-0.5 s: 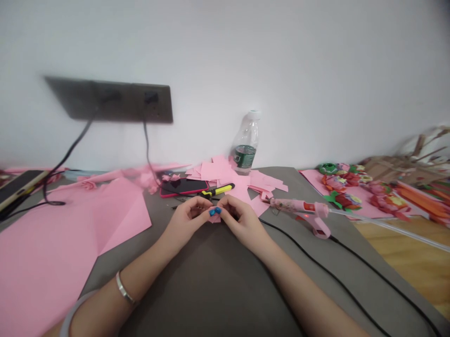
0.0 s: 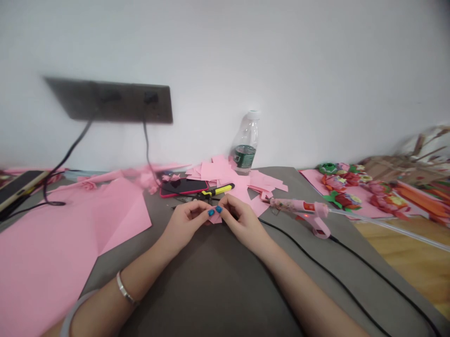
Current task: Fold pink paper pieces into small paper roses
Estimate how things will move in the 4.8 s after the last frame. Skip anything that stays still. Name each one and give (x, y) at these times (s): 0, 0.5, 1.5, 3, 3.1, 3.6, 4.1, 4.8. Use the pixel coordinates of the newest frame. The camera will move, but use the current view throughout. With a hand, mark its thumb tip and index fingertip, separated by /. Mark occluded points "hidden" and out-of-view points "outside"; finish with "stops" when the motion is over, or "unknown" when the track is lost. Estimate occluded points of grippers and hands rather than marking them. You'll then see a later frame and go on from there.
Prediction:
small pink paper piece: (215, 217) (216, 214) (212, 209) stops
left hand: (217, 209)/(216, 215) (216, 207)/(213, 210) (212, 204)/(209, 206) (209, 210)/(216, 205) (210, 210)/(216, 204) (213, 212)/(219, 206) (211, 207)/(213, 209) (213, 206)/(211, 206)
right hand: (217, 207)/(220, 215) (222, 201)/(221, 213) (215, 215)/(212, 206) (218, 211)/(216, 210) (218, 210)/(216, 209) (221, 213)/(217, 211) (220, 214)/(220, 214) (214, 215)/(214, 219)

